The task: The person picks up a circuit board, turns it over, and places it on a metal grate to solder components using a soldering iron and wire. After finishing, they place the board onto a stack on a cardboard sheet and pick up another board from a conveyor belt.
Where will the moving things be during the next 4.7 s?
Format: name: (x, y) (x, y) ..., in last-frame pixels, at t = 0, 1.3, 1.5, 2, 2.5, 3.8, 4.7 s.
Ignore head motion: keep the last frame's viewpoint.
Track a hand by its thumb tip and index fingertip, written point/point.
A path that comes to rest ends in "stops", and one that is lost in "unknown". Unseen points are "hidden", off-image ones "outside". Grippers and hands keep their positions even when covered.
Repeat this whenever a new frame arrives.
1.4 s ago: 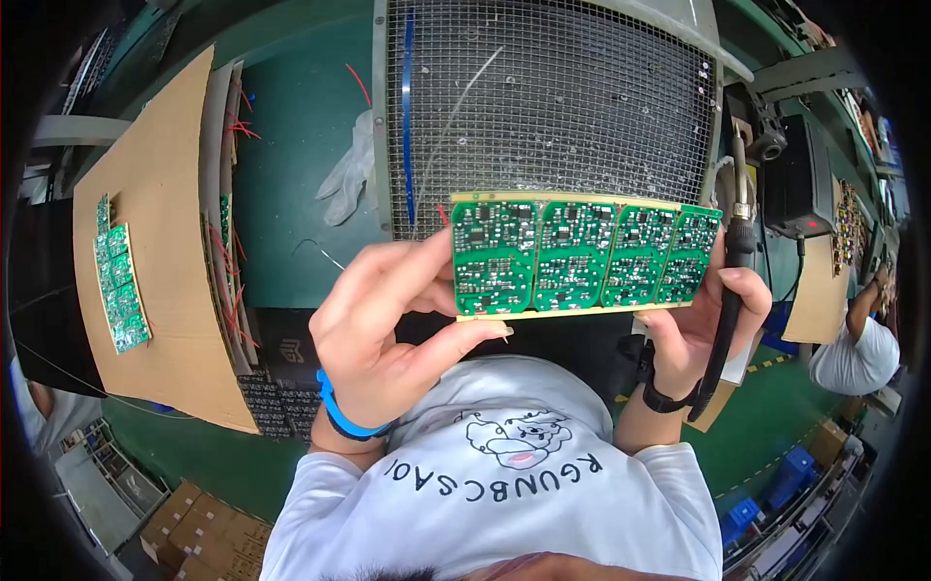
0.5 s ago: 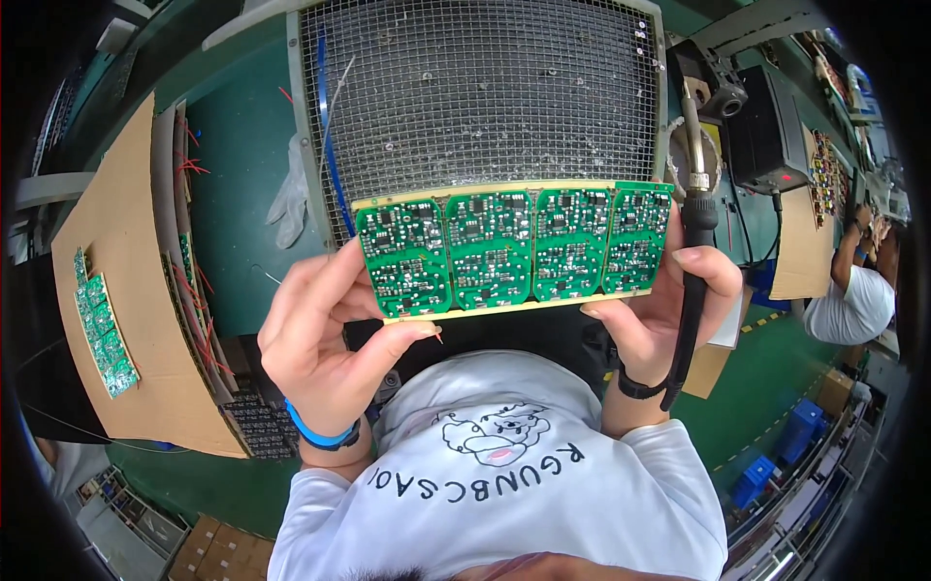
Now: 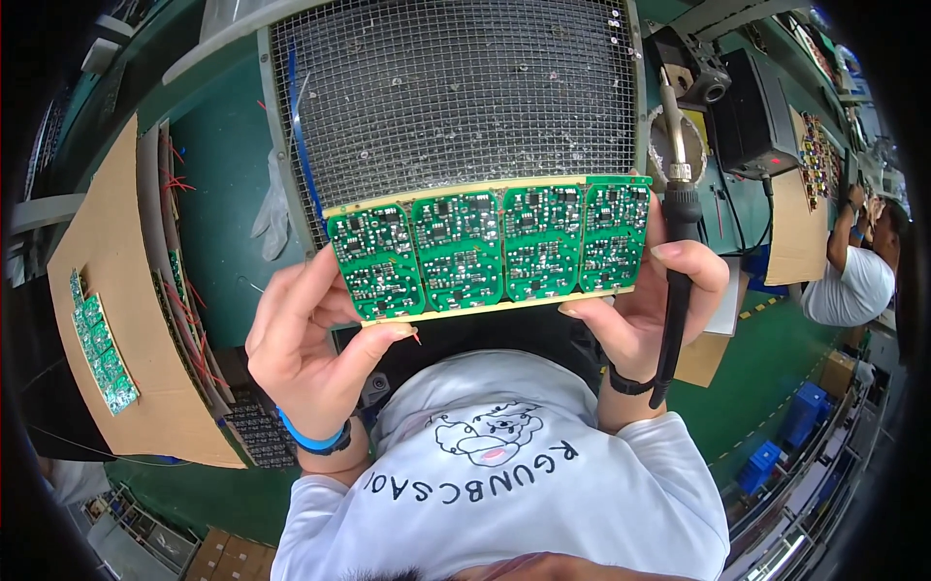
green circuit board panel: (489, 247) (488, 233) (497, 235) (738, 79) outside outside outside
green circuit board panel: hidden hidden hidden (90, 79) (90, 79) hidden (388, 238)
black-handled soldering iron: (681, 208) (668, 199) (669, 175) (820, 141) outside (754, 183) (512, 275)
thin silver solder wire: (297, 163) (260, 156) (219, 148) (129, 137) (66, 137) hidden hidden
left hand: (404, 321)/(329, 240) (385, 307)/(314, 233) (399, 323)/(325, 243) (296, 301)/(257, 256) (161, 182)/(113, 161) unknown
right hand: (559, 314)/(656, 244) (550, 301)/(646, 221) (590, 300)/(665, 170) (817, 174)/(815, 131) outside (719, 199)/(734, 172) (464, 348)/(477, 303)

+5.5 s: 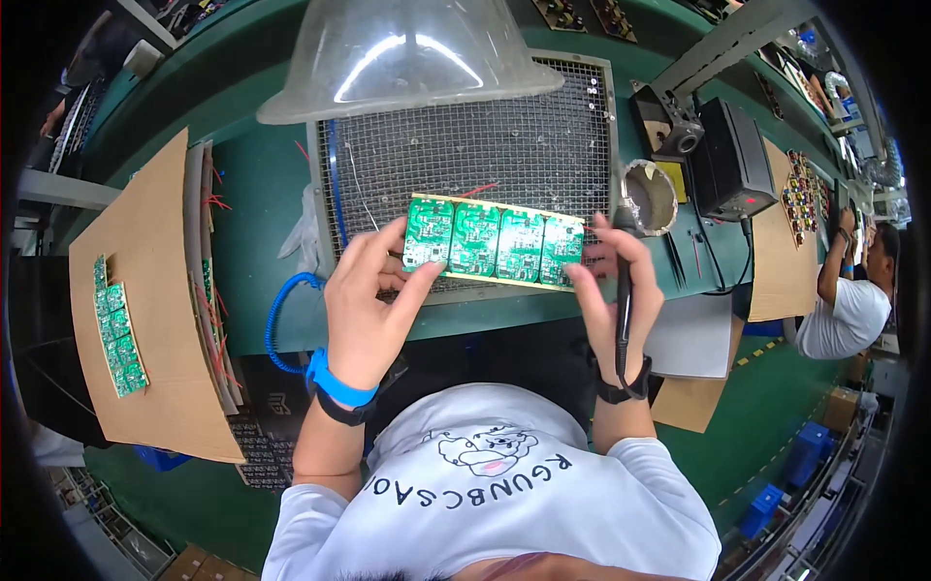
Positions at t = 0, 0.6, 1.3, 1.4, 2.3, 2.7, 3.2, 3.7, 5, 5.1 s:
green circuit board panel: (495, 243) (460, 289) (501, 208) (496, 221) stops
black-handled soldering iron: (624, 232) (622, 237) (627, 208) (610, 208) (617, 237) (655, 235) (674, 238) (669, 238) (651, 247) (652, 246)
thin silver solder wire: (361, 196) (300, 194) (348, 228) (353, 231) (558, 314) (564, 287) (540, 230) (509, 254) (460, 182) (467, 152)
left hand: (436, 270)/(403, 219) (423, 292)/(376, 199) (407, 254)/(386, 212) (403, 261)/(390, 222) (510, 340)/(537, 338) (508, 305)/(526, 289) (504, 274)/(515, 265) (463, 294)/(471, 286) (442, 271)/(444, 238) (454, 251)/(456, 213)
right hand: (579, 262)/(600, 233) (553, 307)/(602, 251) (596, 233)/(612, 213) (572, 236)/(585, 214) (581, 290)/(611, 269) (623, 272)/(657, 267) (670, 272)/(675, 250) (684, 277)/(673, 239) (619, 296)/(639, 279) (615, 284)/(635, 264)

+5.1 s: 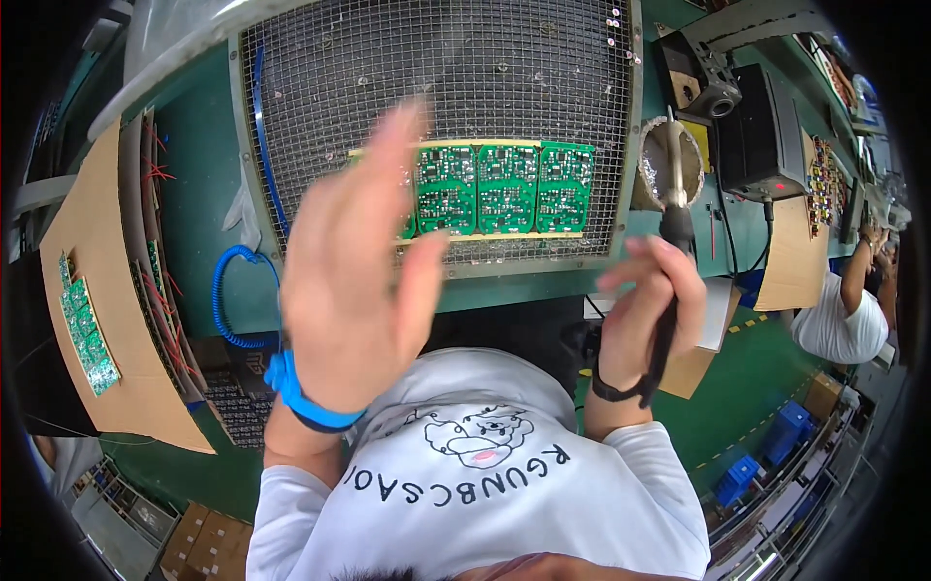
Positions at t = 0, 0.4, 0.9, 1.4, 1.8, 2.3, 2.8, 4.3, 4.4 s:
green circuit board panel: (476, 190) (464, 274) (455, 294) (465, 290) (465, 290) (462, 290) (458, 289) (438, 180) (438, 180)
black-handled soldering iron: (676, 232) (627, 244) (642, 275) (650, 267) (652, 270) (651, 280) (646, 283) (569, 255) (561, 253)
thin silver solder wire: (436, 90) (421, 238) (401, 310) (423, 305) (441, 297) (426, 294) (422, 294) (445, 218) (444, 219)
left hand: (416, 225)/(415, 177) (442, 301)/(466, 270) (434, 329)/(462, 312) (461, 326)/(483, 332) (455, 333)/(485, 333) (452, 334)/(487, 342) (450, 334)/(486, 342) (395, 306)/(405, 269) (395, 308)/(405, 271)
right hand: (625, 272)/(652, 251) (570, 270)/(588, 257) (535, 328)/(571, 326) (559, 325)/(611, 314) (561, 310)/(607, 323) (562, 304)/(591, 333) (567, 300)/(579, 335) (588, 281)/(594, 251) (575, 284)/(586, 257)

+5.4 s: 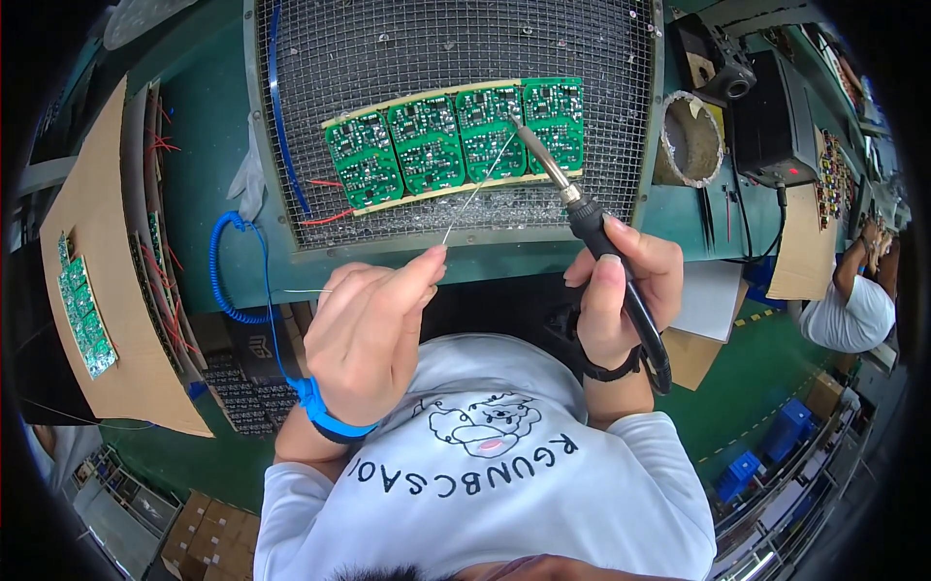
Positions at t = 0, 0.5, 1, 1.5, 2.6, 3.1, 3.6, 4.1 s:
black-handled soldering iron: (586, 222) (599, 228) (583, 222) (579, 225) (588, 210) (677, 165) (635, 162) (679, 195)
thin silver solder wire: (473, 195) (471, 188) (465, 187) (472, 173) (477, 159) (242, 139) (302, 118) (336, 146)
left hand: (415, 288)/(431, 245) (413, 282)/(429, 238) (409, 277)/(427, 233) (415, 256)/(432, 212) (431, 236)/(445, 196) (323, 215)/(291, 160) (360, 202)/(341, 146) (325, 224)/(316, 186)
right hand: (604, 256)/(610, 222) (614, 270)/(625, 236) (588, 259)/(595, 233) (573, 259)/(584, 232) (614, 244)/(611, 210) (643, 207)/(665, 173) (585, 212)/(619, 170) (669, 241)/(681, 196)

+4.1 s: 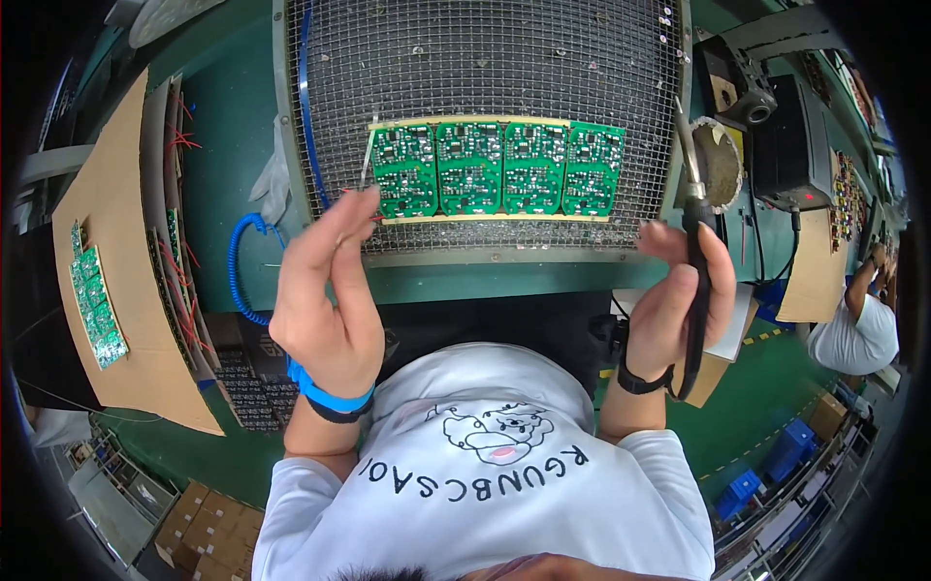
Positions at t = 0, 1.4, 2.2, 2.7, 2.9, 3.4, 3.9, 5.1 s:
green circuit board panel: (499, 170) (499, 170) (499, 170) (499, 170) (499, 170) (499, 170) (499, 170) (513, 247)
black-handled soldering iron: (698, 221) (689, 192) (704, 206) (705, 215) (700, 213) (692, 206) (704, 185) (716, 194)
thin silver solder wire: (367, 157) (545, 284) (441, 204) (419, 217) (375, 211) (359, 192) hidden (351, 165)
left hand: (352, 233)/(346, 196) (454, 302)/(467, 290) (391, 258)/(390, 242) (372, 270)/(371, 258) (336, 269)/(329, 257) (325, 249)/(320, 236) (277, 268)/(273, 247) (404, 330)/(339, 247)
right hand: (686, 266)/(700, 221) (637, 267)/(694, 203) (688, 261)/(718, 215) (715, 273)/(720, 210) (712, 275)/(716, 206) (708, 270)/(711, 200) (677, 224)/(696, 190) (591, 301)/(720, 231)

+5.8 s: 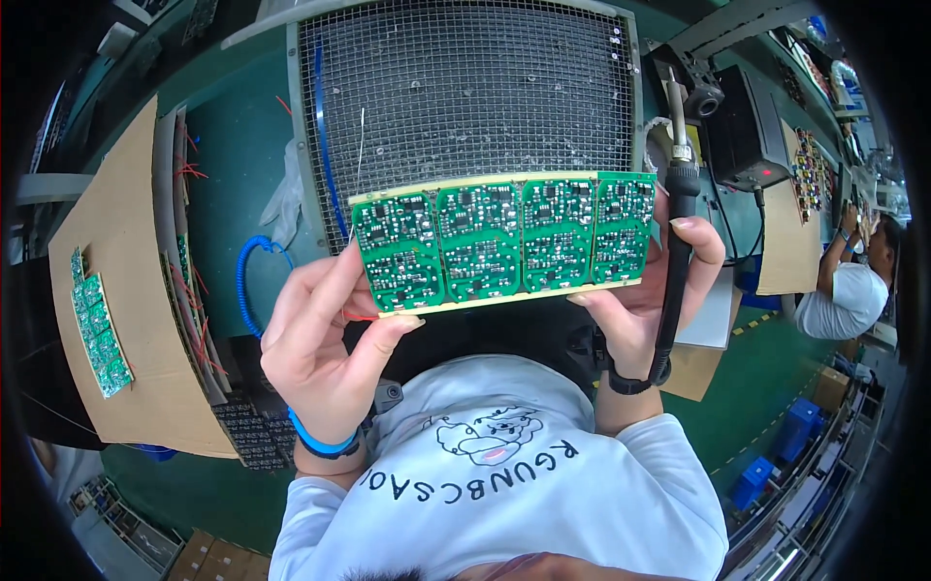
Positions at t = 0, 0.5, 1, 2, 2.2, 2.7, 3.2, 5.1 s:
green circuit board panel: (505, 241) (505, 245) (504, 248) outside outside outside outside hidden
green circuit board panel: hidden hidden hidden hidden hidden outside outside (477, 179)
black-handled soldering iron: (682, 186) (683, 185) (675, 181) (778, 44) outside (735, 163) (731, 184) (642, 193)
thin silver solder wire: (359, 171) (356, 180) (371, 169) (217, 141) (115, 81) (163, 53) (185, 43) (572, 264)
left hand: (407, 315)/(353, 239) (406, 313)/(352, 244) (412, 324)/(353, 248) (297, 261)/(238, 200) (201, 132)/(146, 93) outside/(246, 4) (246, 9)/outside (521, 297)/(547, 269)
right hand: (565, 299)/(677, 222) (562, 296)/(674, 221) (570, 308)/(673, 214) (751, 34)/(748, 2) outside (714, 214)/(732, 178) (701, 224)/(715, 185) (622, 237)/(650, 201)

